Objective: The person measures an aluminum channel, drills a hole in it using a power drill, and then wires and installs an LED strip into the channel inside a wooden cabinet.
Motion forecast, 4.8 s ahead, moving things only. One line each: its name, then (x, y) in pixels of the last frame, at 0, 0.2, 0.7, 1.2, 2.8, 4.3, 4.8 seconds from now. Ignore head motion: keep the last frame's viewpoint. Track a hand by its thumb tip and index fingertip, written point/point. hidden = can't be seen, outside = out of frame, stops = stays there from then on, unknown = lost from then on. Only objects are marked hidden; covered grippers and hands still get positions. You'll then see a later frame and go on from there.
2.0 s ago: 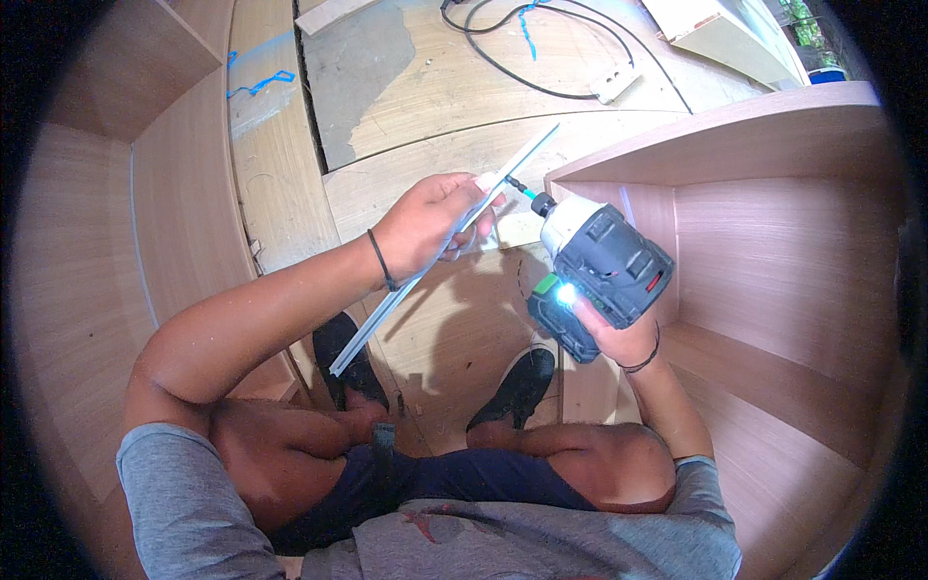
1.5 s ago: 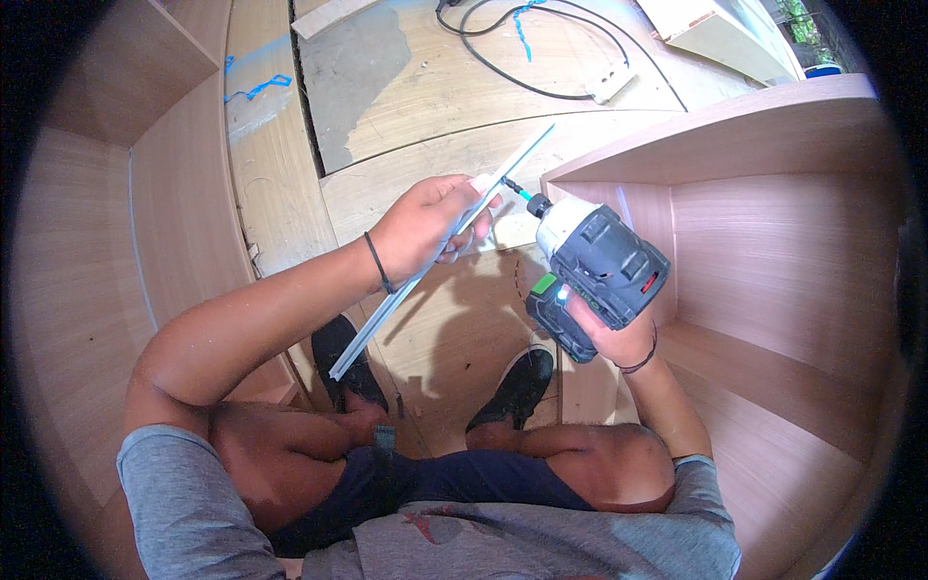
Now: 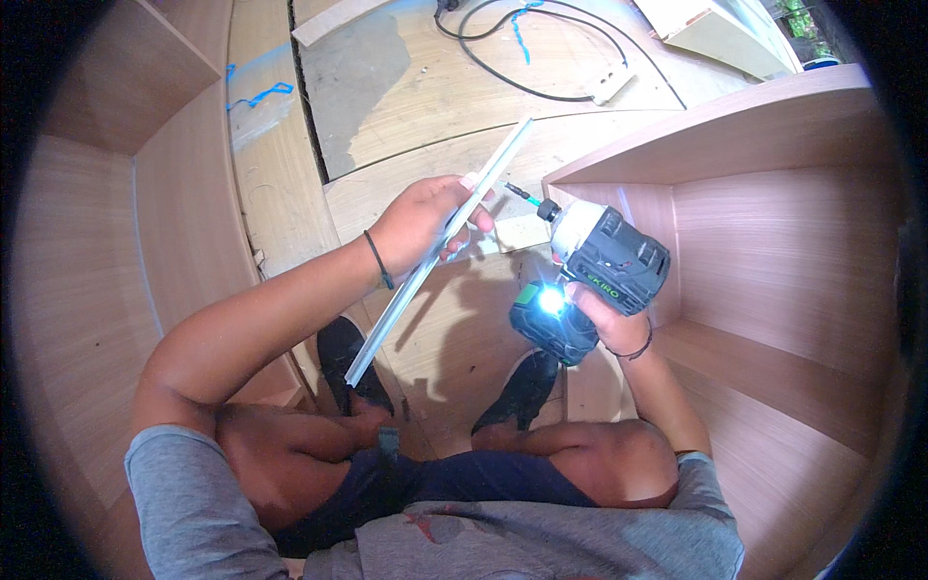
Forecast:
cordless power drill: (597, 261) (575, 269) (530, 300) (526, 327) (534, 323) stops
aluminum channel: (439, 246) (426, 233) (404, 238) (411, 228) (685, 246) (670, 246) (683, 251)
left hand: (472, 180)/(491, 204) (441, 167)/(457, 184) (423, 162)/(435, 170) (428, 139)/(439, 150) (411, 99)/(406, 99) (425, 124)/(422, 125) (422, 128)/(418, 130)
right hand: (571, 292)/(572, 262) (549, 291)/(551, 259) (509, 323)/(509, 299) (530, 335)/(521, 318) (685, 279)/(688, 278) (660, 283)/(666, 274) (644, 277)/(649, 265)

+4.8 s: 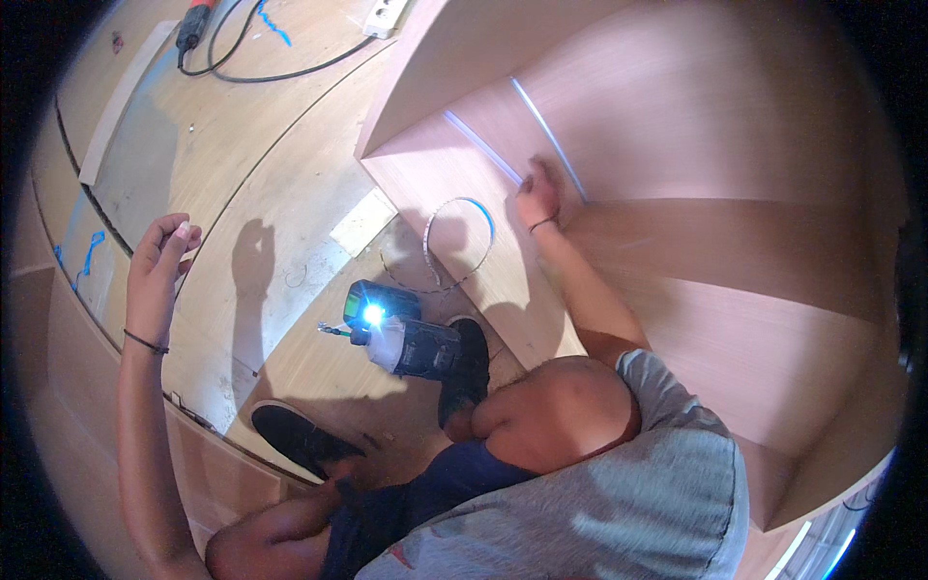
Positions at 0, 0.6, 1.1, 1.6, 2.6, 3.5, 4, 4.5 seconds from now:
left hand: (178, 229)/(185, 223) (182, 237)/(187, 232) (186, 238)/(190, 230) (204, 234)/(207, 227) (199, 241)/(202, 236) stops
right hand: (523, 181)/(522, 166) (456, 296)/(442, 279) (541, 155)/(549, 153) (533, 158)/(548, 152) (554, 165)/(556, 164) (549, 174)/(556, 160) (537, 164)/(554, 152) (534, 163)/(551, 154)

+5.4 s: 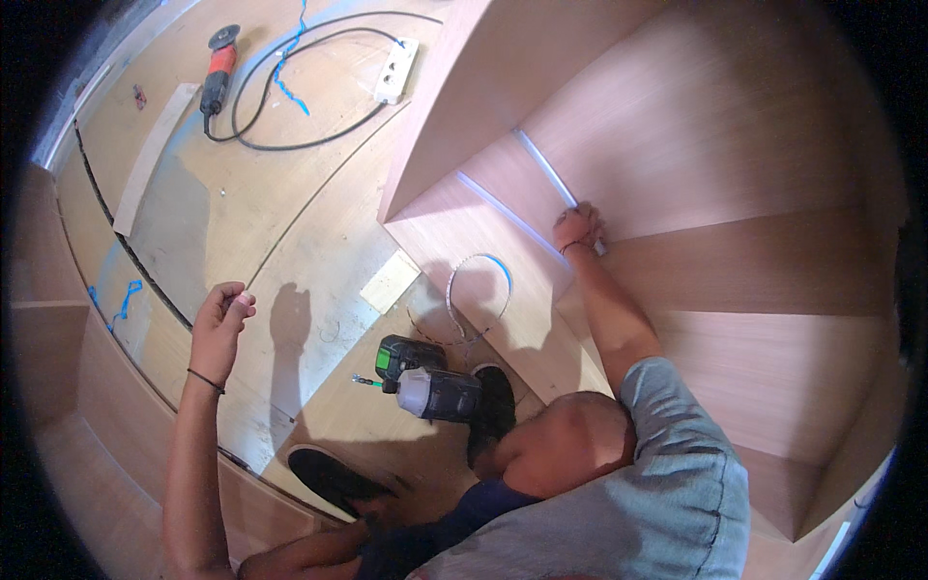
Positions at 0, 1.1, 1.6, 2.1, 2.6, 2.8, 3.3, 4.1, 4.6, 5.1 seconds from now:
aluminum channel: hidden hidden hidden hidden hidden hidden hidden (816, 104) (829, 118) (822, 109)
left hand: (244, 297)/(245, 289) (298, 303)/(295, 298) (264, 318)/(257, 314) (270, 320)/(263, 315) (271, 320)/(266, 314) (268, 320)/(264, 314) (263, 229)/(263, 226) unknown

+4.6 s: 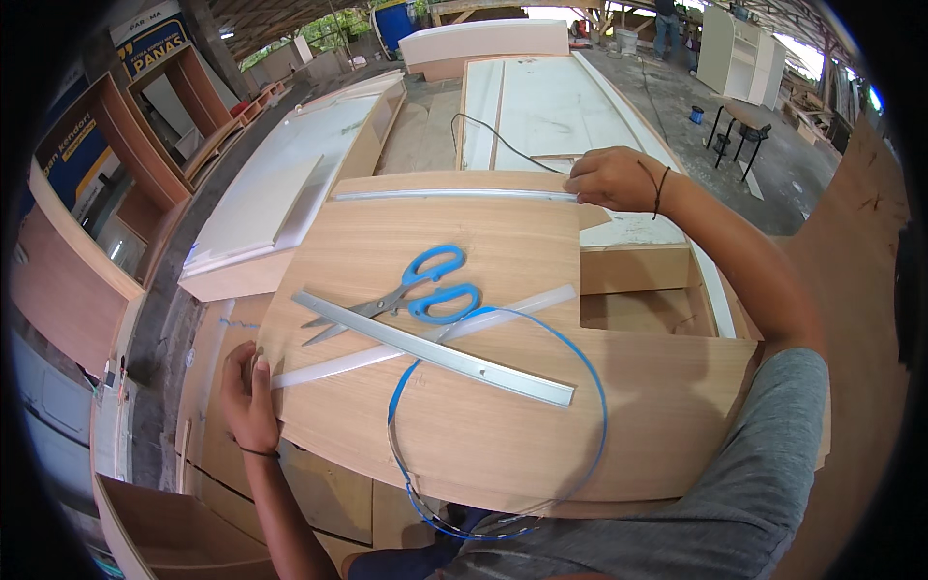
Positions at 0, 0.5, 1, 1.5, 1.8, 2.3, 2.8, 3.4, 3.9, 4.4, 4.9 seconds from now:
aluminum channel: (452, 194) (448, 193) (451, 170) (449, 119) (323, 41) (238, 470) (330, 485) (467, 414) (481, 330) (483, 320) (484, 321)
left hand: (258, 365)/(255, 350) (260, 368)/(254, 356) (264, 363)/(258, 352) (270, 358)/(259, 350) (267, 347)/(258, 339) (234, 477)/(236, 453) (334, 478)/(344, 473) (386, 493)/(396, 488) (391, 496)/(400, 494) stops
right hand: (583, 196)/(579, 191) (590, 195)/(573, 187) (594, 165)/(567, 143) (586, 54)/(574, 52) outside (277, 473)/(255, 468) (387, 497)/(364, 488) (502, 422)/(496, 415) (493, 335)/(491, 329) (492, 322)/(486, 318) (490, 321)/(490, 316)

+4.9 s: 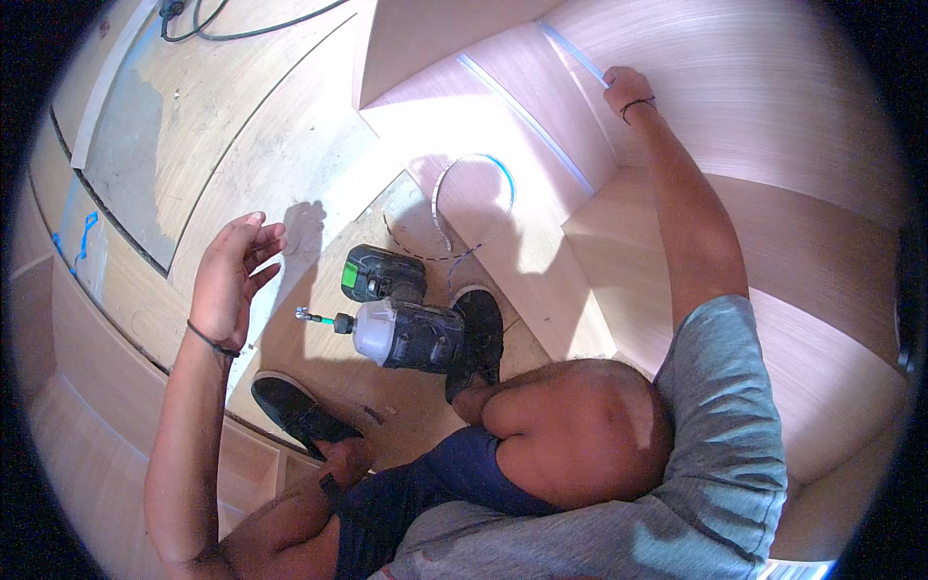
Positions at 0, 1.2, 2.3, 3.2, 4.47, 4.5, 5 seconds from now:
aluminum channel: (599, 77) (628, 117) hidden hidden hidden hidden hidden
left hand: (254, 214)/(268, 218) (237, 200)/(252, 197) (231, 218)/(225, 209) (216, 225)/(209, 214) (204, 296)/(194, 284) (205, 293)/(196, 281) (226, 274)/(217, 260)
right hand: (610, 86)/(610, 82) (622, 123)/(616, 113) unknown

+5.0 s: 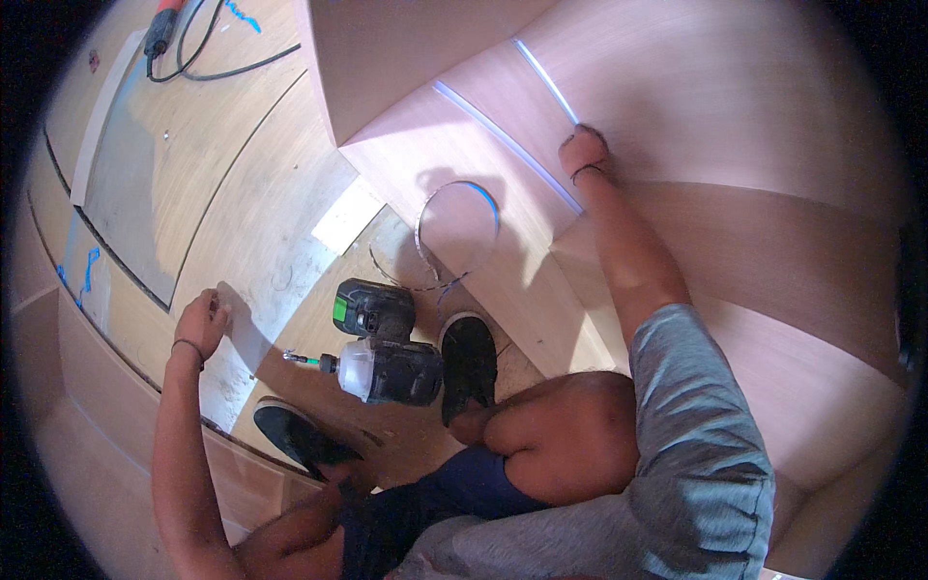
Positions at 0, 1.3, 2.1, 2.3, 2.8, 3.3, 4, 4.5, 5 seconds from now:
cordless power drill: (384, 358) (384, 358) (384, 359) (386, 358) (389, 350) (389, 350) (374, 330) (514, 237) (578, 102)
aluminum channel: (568, 110) (562, 102) (552, 126) stops
left hand: (224, 308)/(215, 295) (230, 298)/(221, 282) (293, 321)/(315, 325) (295, 335)/(314, 333) (287, 340)/(305, 327) (286, 337)/(301, 329) (260, 270)/(277, 270) (277, 232)/(302, 239) (260, 328)/(232, 271)
right hand: (574, 138)/(576, 137) (544, 128)/(544, 110) (396, 363)/(366, 336) (396, 364)/(371, 338) (401, 364)/(378, 339) (401, 361)/(380, 336) (374, 332)/(346, 313) (491, 250)/(485, 212) (563, 89)/(565, 88)

